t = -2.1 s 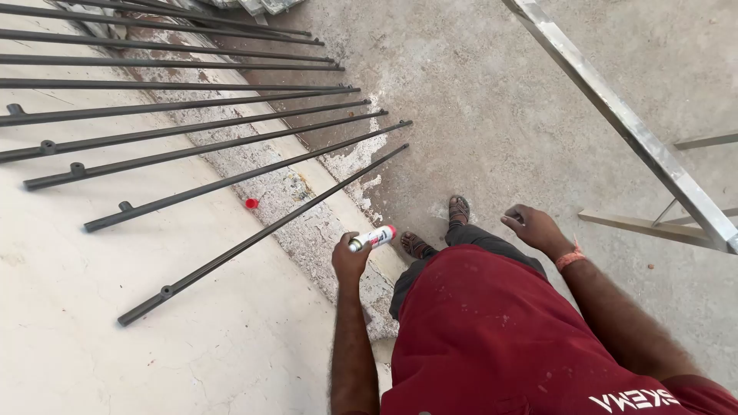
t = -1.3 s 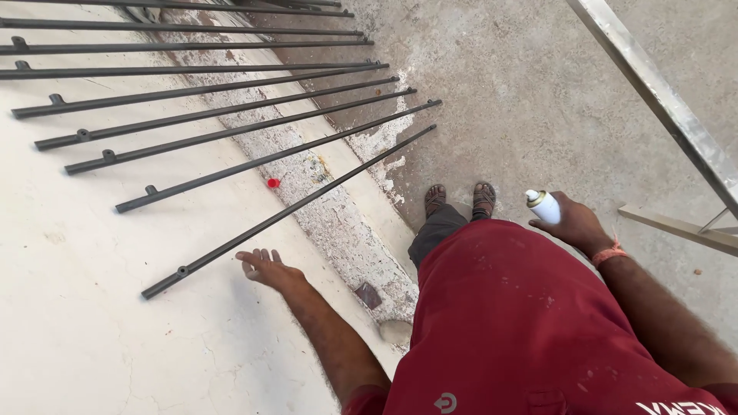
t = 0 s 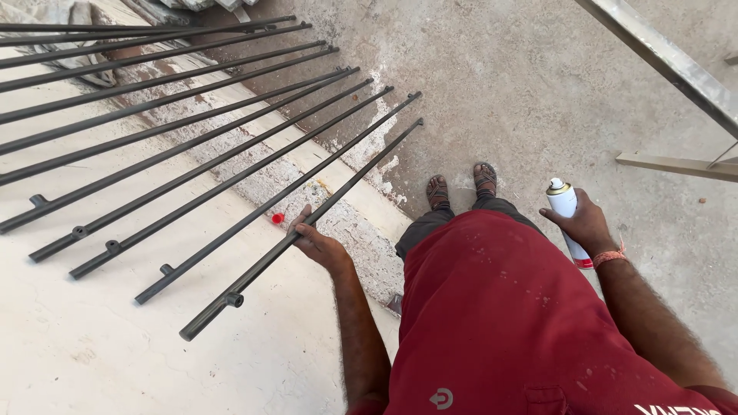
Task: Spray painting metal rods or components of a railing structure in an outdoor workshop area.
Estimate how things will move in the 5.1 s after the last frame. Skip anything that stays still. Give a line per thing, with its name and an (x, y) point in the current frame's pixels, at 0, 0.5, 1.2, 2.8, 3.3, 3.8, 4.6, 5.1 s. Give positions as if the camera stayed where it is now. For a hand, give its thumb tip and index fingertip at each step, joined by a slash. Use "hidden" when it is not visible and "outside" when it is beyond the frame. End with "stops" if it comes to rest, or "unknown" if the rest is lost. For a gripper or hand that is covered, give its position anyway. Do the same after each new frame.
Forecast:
white and red spray paint can: (570, 221) (567, 223) (532, 123) hidden outside outside (650, 211) (679, 252)
long black metal rod with side pegs: (309, 222) (326, 152) outside (527, 118) (496, 153) (565, 152) (583, 117) (579, 64)
left hand: (296, 229)/(305, 217) (332, 146)/(341, 141) outside (415, 132)/(393, 125) (389, 147)/(364, 145) (426, 170)/(399, 170) (469, 174)/(454, 180) (455, 137)/(438, 151)
right hand: (540, 213)/(570, 194) (541, 217)/(571, 200) (483, 160)/(512, 84) unknown

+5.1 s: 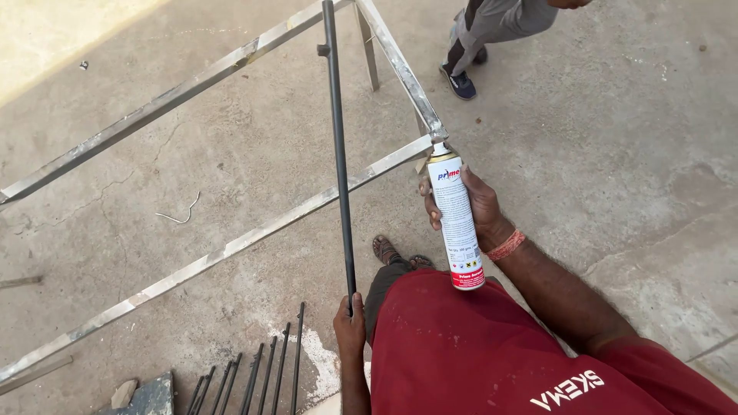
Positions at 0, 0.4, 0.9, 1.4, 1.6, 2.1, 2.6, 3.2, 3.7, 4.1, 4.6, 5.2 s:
white and red spray paint can: (455, 217) (441, 220) (485, 185) (499, 153) (493, 167) (532, 38) (540, 8) (530, 68) (559, 27) (547, 52) (523, 91) (486, 97)
long black metal rod with side pegs: (345, 207) (331, 216) (361, 205) (381, 200) (374, 192) (372, 187) (375, 198) (383, 201) (381, 199) (387, 195) (391, 183) (387, 190)
left hand: (356, 294)/(363, 310) (336, 280)/(345, 296) (354, 277)/(357, 292) (375, 265)/(377, 281) (370, 261)/(378, 275) (365, 268)/(377, 285) (357, 282)/(361, 299) (350, 278)/(351, 291) (353, 276)/(354, 289) (361, 269)/(359, 279) (366, 261)/(369, 277) (364, 273)/(376, 295)
right hand: (469, 163)/(432, 157) (439, 182)/(447, 154) (473, 148)/(469, 110) (495, 118)/(475, 88) (489, 126)/(467, 103) outside outside (506, 77)/(527, 33) (525, 42)/outside (512, 78)/(531, 36) (495, 111)/(505, 73) (466, 115)/(468, 77)

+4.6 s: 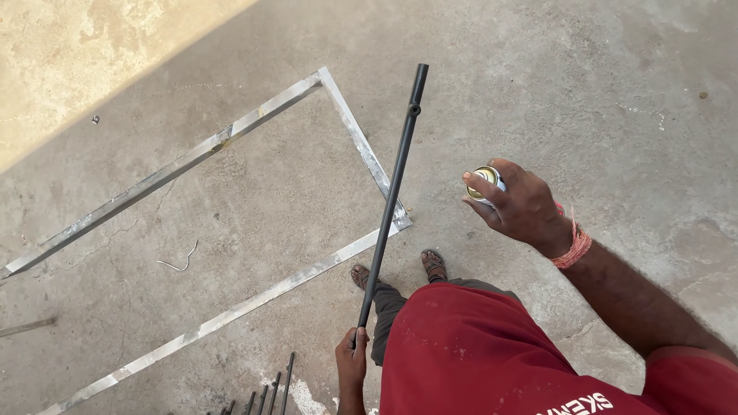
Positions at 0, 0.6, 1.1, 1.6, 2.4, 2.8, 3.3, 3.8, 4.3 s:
white and red spray paint can: (489, 187) (449, 194) (497, 128) (518, 134) (515, 130) (457, 244) (518, 155) (489, 158) (494, 152)
long black metal rod with side pegs: (382, 240) (379, 246) (383, 244) (388, 246) (389, 244) (385, 248) stops
left hand: (361, 328)/(366, 342) (360, 338)/(374, 360) (363, 335)/(375, 358) (363, 332)/(372, 351) (366, 328)/(373, 346) (366, 319)/(372, 334) (376, 317)/(381, 326) (374, 325)/(380, 336) (371, 324)/(383, 337)
right hand: (463, 201)/(464, 175) (432, 208)/(425, 181) (470, 132)/(492, 106) (485, 135)/(506, 111) (487, 127)/(514, 103) (434, 261)/(422, 241) (490, 142)/(517, 119) (463, 161)/(480, 138) (467, 158)/(483, 136)

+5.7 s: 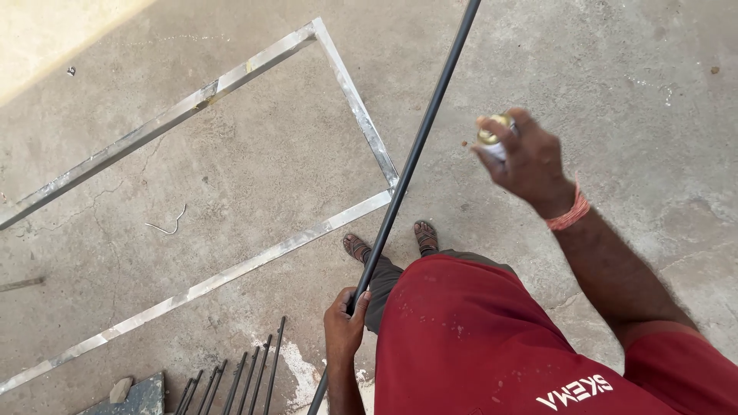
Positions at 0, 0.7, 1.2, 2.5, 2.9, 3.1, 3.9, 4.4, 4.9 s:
white and red spray paint can: (496, 138) (468, 168) (590, 25) (488, 140) (595, 33) (495, 123) (496, 127) outside (605, 37)
long black metal rod with side pegs: (392, 210) (393, 204) (401, 197) (396, 193) (397, 192) (398, 186) (401, 181) (400, 187) (400, 193)
left hand: (368, 293)/(367, 297) (367, 294)/(364, 296) (366, 304)/(360, 306) (361, 299)/(354, 301) (362, 303)/(361, 304) (358, 299)/(368, 305) (353, 298)/(369, 315) (361, 298)/(368, 311) (364, 300)/(362, 305)
right hand: (470, 152)/(482, 125) (447, 187)/(446, 157) (554, 25)/outside (464, 157)/(464, 128) (566, 14)/outside (472, 136)/(479, 102) (472, 141)/(473, 109) (573, 3)/outside (572, 47)/(603, 9)

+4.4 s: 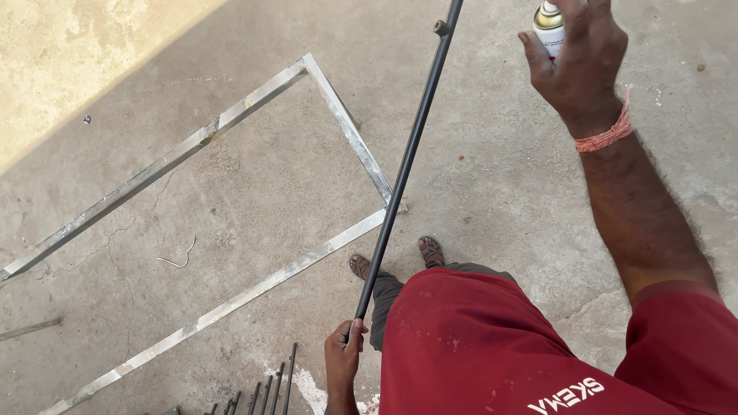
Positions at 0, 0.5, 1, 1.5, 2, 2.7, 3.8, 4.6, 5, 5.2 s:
white and red spray paint can: (551, 33) (561, 67) (495, 114) (524, 85) (555, 118) (441, 181) (444, 189) (438, 199) (428, 196) (424, 189)
long black metal rod with side pegs: (392, 210) (392, 216) (384, 218) (378, 227) (371, 224) (368, 244) (368, 243) (324, 189) (336, 190) (338, 190)
left hand: (358, 321)/(365, 334) (360, 323)/(359, 329) (360, 317)/(352, 317) (358, 337)/(351, 336) (354, 305)/(351, 304) (371, 272)/(362, 267) (371, 275)/(367, 271) (333, 213)/(334, 214) (344, 208)/(346, 210) (346, 207)/(347, 209)
right hand: (531, 40)/outside (534, 77)/(554, 45) (474, 127)/(479, 94) (486, 57)/(511, 13) (520, 95)/(546, 61) (426, 199)/(423, 176) (433, 199)/(431, 173) (423, 209)/(423, 175) (416, 206)/(416, 172) (413, 202)/(412, 167)

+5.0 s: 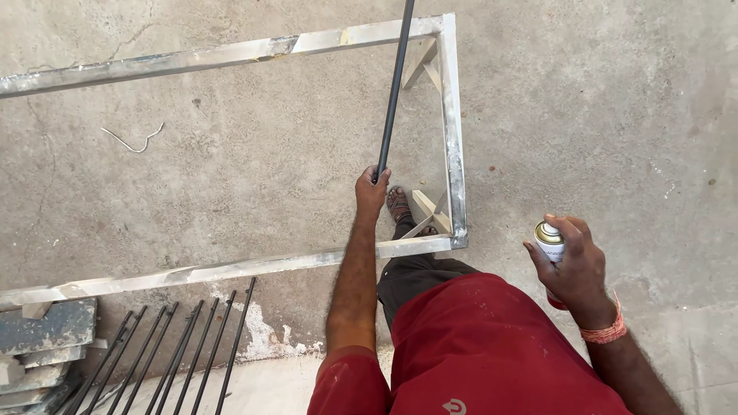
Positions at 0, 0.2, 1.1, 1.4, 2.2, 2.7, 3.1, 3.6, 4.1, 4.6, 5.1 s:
white and red spray paint can: (552, 248) (550, 238) (549, 232) (552, 236) stops
long black metal rod with side pegs: (385, 144) (387, 144) (377, 149) (370, 147) (372, 146) (374, 146) (370, 145) (367, 146) stops
left hand: (389, 170)/(387, 170) (391, 169)/(390, 169) (384, 174)/(381, 173) (379, 176)/(372, 172) (376, 176)/(372, 173) (378, 177)/(374, 174) (375, 177)/(368, 174) stops
right hand: (524, 244)/(553, 218) (522, 238)/(550, 210) (525, 237)/(546, 203) (526, 241)/(549, 206) stops

